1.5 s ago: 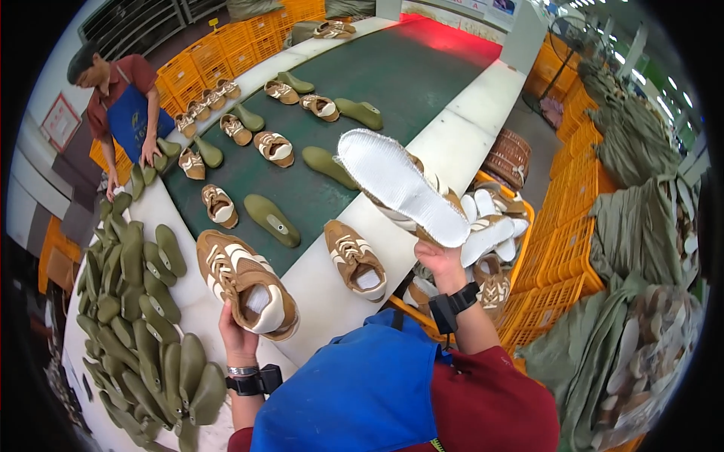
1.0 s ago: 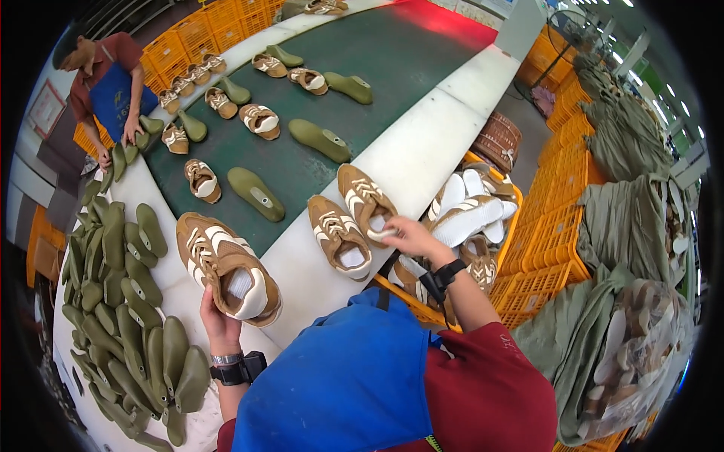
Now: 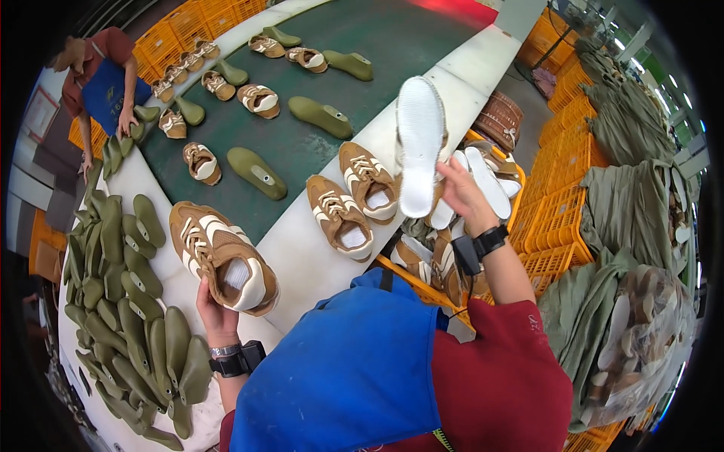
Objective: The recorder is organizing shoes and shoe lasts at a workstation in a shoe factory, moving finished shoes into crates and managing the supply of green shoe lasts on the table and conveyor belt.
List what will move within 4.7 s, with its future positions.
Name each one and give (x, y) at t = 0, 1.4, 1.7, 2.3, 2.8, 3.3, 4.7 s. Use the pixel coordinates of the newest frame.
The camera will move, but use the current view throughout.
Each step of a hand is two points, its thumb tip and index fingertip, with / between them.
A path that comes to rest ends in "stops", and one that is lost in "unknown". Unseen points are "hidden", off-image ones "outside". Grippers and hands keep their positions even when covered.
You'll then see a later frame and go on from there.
stack of brown sneakers: (223, 259) (217, 257) (219, 253) (218, 236) (211, 277) (53, 236) (96, 253)
brown sneaker with white stripes: (339, 217) (339, 217) (339, 217) (339, 217) (339, 217) (339, 217) (301, 229)
brown sneaker with white stripes: (420, 147) (240, 258) (242, 255) (233, 239) (212, 269) (63, 217) (105, 261)
brown sneaker with white stripes: (448, 198) (448, 198) (448, 188) (294, 231) (208, 268) (69, 213) (115, 261)
left hand: (202, 279)/(212, 260) (214, 268)/(218, 253) (213, 265)/(219, 248) (231, 254)/(221, 233) (222, 274)/(207, 265) (76, 237)/(58, 229) (237, 195)/(236, 185)
right hand: (440, 160)/(435, 152) (384, 198)/(382, 186) (440, 206)/(446, 210) (287, 285)/(267, 235) (261, 307)/(229, 282) (319, 190)/(306, 172) (330, 224)/(305, 237)

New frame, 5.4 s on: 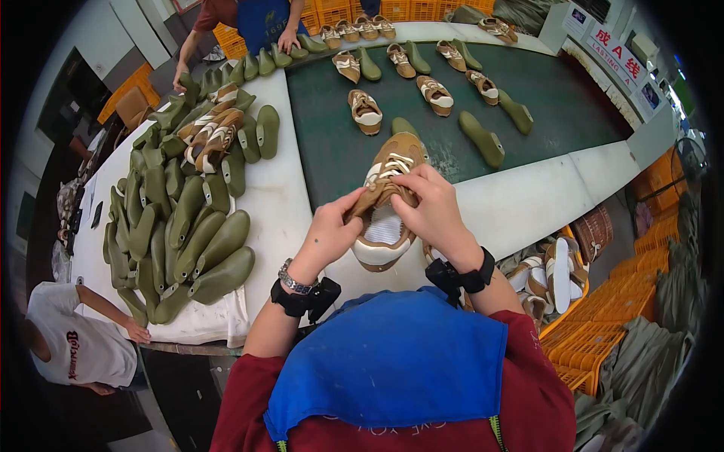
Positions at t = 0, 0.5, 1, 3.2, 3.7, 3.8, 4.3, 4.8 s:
brown sneaker with white stripes: (388, 201) (364, 196) (348, 190) (340, 243) (399, 242) (409, 240) (404, 232) (436, 185)
green shoe last: (223, 275) (223, 275) (223, 275) (223, 275) (233, 273) (236, 270) (313, 208) (352, 159)
left hand: (359, 220)/(364, 191) (351, 217)/(337, 195) (347, 217)/(340, 192) (344, 247)/(339, 237) (208, 283)/(202, 277) (215, 288)/(206, 282) (317, 222)/(301, 201) (363, 167)/(347, 152)
right hand: (396, 198)/(398, 181) (372, 219)/(367, 190) (375, 211)/(372, 195) (369, 239)/(355, 232) (421, 235)/(409, 226) (430, 234)/(420, 224) (423, 238)/(413, 226) (453, 209)/(446, 193)

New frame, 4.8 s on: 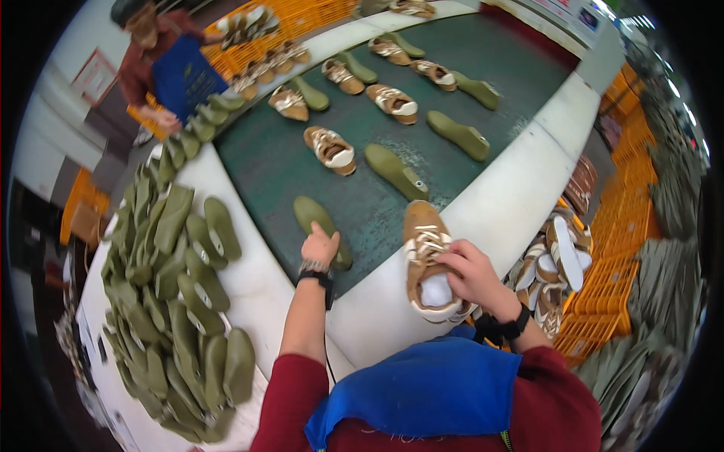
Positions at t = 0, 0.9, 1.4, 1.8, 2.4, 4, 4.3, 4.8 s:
brown sneaker with white stripes: (430, 260) (278, 218) (282, 207) stops
green shoe last: (321, 229) (344, 222) stops
left hand: (336, 234)/(312, 222) (299, 225)/(276, 214) (292, 248)/(274, 233) (430, 380)/(439, 356) (451, 387)/(467, 371) (528, 230)/(529, 200) (517, 212)/(511, 182) (526, 215)/(510, 184)
right hand: (453, 271)/(442, 260) (441, 276)/(434, 267) (429, 295)/(421, 288) (460, 339)/(456, 331) (528, 406)/(527, 398) (577, 283)/(576, 286) (565, 310)/(561, 311) (579, 241)/(576, 242)

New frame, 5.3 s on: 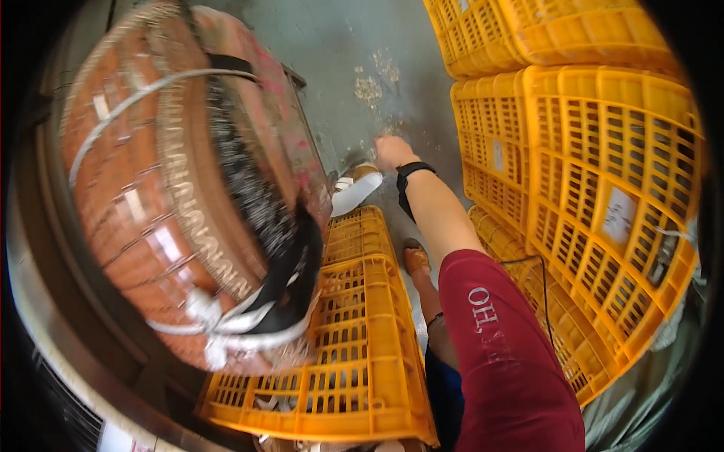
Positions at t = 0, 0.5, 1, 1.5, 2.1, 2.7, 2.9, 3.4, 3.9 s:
brown sneaker with white stripes: (355, 189) (355, 198) (421, 223) hidden outside outside outside outside outside
left hand: (275, 430)/(240, 421) (260, 418)/(235, 412) unknown
right hand: (381, 157)/(377, 146) (369, 212)/(376, 198) (448, 235)/(444, 228) outside outside outside outside outside outside

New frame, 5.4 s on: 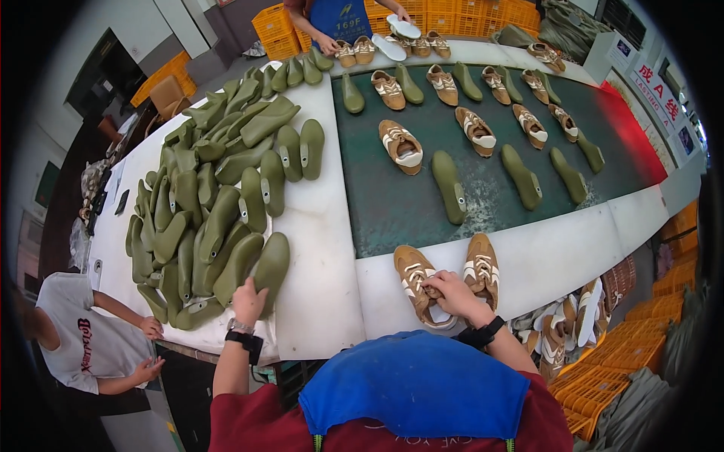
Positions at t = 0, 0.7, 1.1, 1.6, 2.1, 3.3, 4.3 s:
brown sneaker with white stripes: (423, 286) (416, 282) (403, 302) (389, 316) (405, 318) (415, 322) (352, 324)
green shoe last: (269, 271) (367, 206) (376, 218) stops
left hand: (268, 290)/(254, 283) (371, 226)/(358, 210) (403, 310)/(393, 286) (397, 326)/(373, 291) (402, 317)/(390, 309) (406, 314)/(399, 309) (360, 316)/(358, 314)
right hand: (441, 297)/(424, 285) (430, 295)/(418, 284) (432, 288)/(422, 278) (404, 314)/(398, 305) (411, 319)/(401, 311) (424, 312)/(412, 291) (384, 315)/(362, 295)

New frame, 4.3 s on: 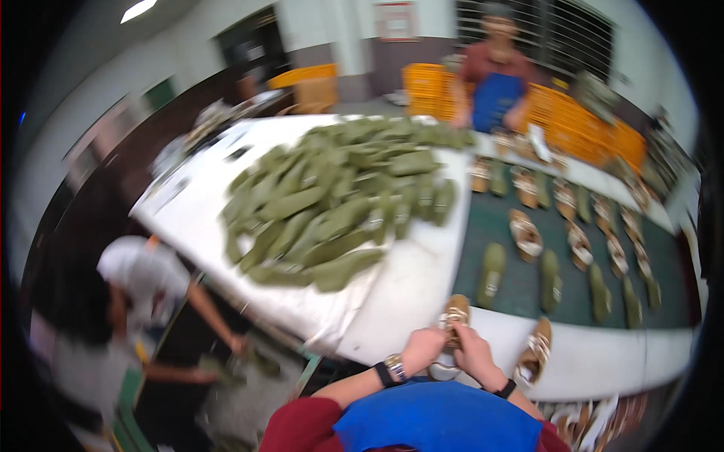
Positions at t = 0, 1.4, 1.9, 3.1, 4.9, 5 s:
brown sneaker with white stripes: (451, 333) (481, 233) (486, 227) stops
green shoe last: (346, 269) (355, 265) (383, 264) (436, 298) (508, 312) (508, 312)
left hand: (440, 342)/(438, 341) (348, 288)/(345, 265) (375, 290)/(365, 271) (425, 310)/(428, 293) (533, 336)/(541, 322) (531, 339)/(540, 324)
right hand: (460, 349)/(455, 323) (487, 257)/(482, 242) (506, 297)/(499, 290) (492, 277)/(489, 266) (541, 359)/(547, 351) (541, 358)/(547, 350)

